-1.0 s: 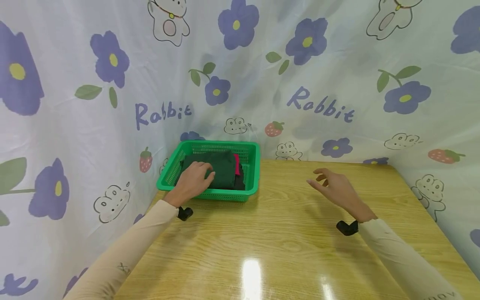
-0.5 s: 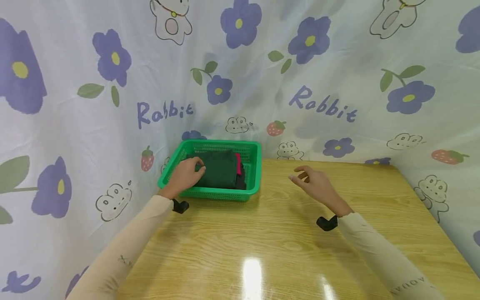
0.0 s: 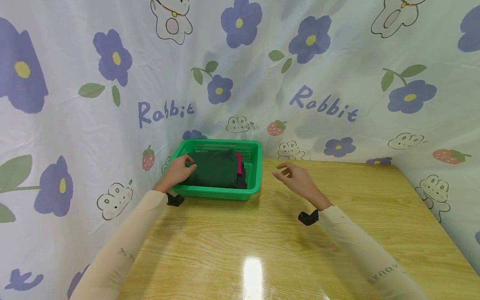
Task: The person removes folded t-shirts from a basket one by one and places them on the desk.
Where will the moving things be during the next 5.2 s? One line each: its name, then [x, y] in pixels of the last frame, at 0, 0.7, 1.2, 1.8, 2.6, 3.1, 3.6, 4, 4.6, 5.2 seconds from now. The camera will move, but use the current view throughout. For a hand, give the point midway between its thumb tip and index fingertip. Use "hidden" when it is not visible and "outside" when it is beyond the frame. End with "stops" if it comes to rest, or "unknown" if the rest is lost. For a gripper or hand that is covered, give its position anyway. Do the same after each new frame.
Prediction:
right hand: [267, 171] [248, 167] [234, 166] [223, 169] [218, 168] stops

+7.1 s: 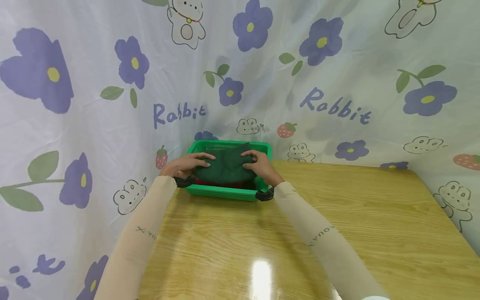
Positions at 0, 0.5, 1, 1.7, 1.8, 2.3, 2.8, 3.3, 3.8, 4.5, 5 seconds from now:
dark green folded t-shirt: [225, 165] [232, 161] [242, 158] [258, 157] [260, 157] [272, 157] [285, 158] [295, 160] [308, 161] [322, 166] [332, 169]
left hand: [202, 161] [210, 157] [215, 154] [231, 155] [233, 155] [244, 156] [257, 156] [269, 157] [282, 160] [298, 164] [309, 166]
right hand: [234, 161] [244, 157] [253, 155] [271, 155] [273, 155] [285, 155] [298, 156] [309, 158] [323, 161] [336, 166] [347, 168]

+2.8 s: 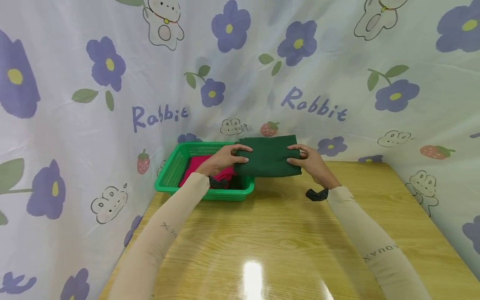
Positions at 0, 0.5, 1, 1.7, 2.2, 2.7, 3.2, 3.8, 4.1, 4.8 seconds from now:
dark green folded t-shirt: [268, 157] [278, 158] [290, 159] [304, 163] [313, 165] [321, 168] [325, 171] [324, 174] stops
left hand: [241, 156] [253, 157] [265, 158] [281, 162] [291, 163] [300, 168] [304, 171] [304, 174] [305, 174] [300, 174]
right hand: [280, 154] [291, 156] [304, 158] [317, 162] [327, 164] [334, 168] [338, 172] [335, 174] [335, 174] [341, 173]

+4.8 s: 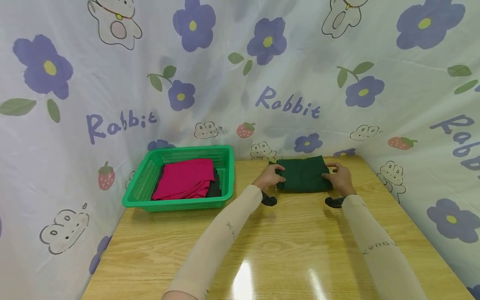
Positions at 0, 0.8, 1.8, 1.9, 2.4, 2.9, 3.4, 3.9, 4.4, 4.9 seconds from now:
left hand: [278, 175] [273, 172] [220, 165] [216, 165] [198, 168] [180, 168] [165, 168] [160, 172] [159, 177] [157, 180]
right hand: [318, 170] [300, 157] [256, 160] [252, 161] [233, 166] [212, 168] [195, 176] [189, 180] stops

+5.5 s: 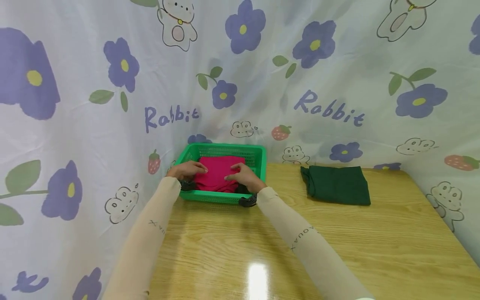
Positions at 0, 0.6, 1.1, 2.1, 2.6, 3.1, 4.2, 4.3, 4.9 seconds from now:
left hand: [198, 172] [198, 173] [197, 173] [198, 173] [196, 175] [194, 169] [195, 160] [196, 160] [194, 167]

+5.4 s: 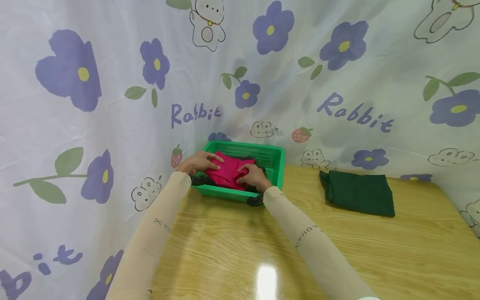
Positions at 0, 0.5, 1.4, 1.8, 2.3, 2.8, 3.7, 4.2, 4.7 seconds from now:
bright pink folded t-shirt: [230, 171] [230, 169] [248, 164] [264, 163] [282, 167] [298, 173] [321, 195] [329, 205] [330, 216]
left hand: [213, 165] [210, 163] [225, 159] [239, 160] [256, 163] [272, 171] [294, 193] [302, 204] [302, 216]
right hand: [229, 177] [235, 168] [257, 159] [274, 159] [292, 163] [309, 170] [335, 193] [343, 204] [344, 216]

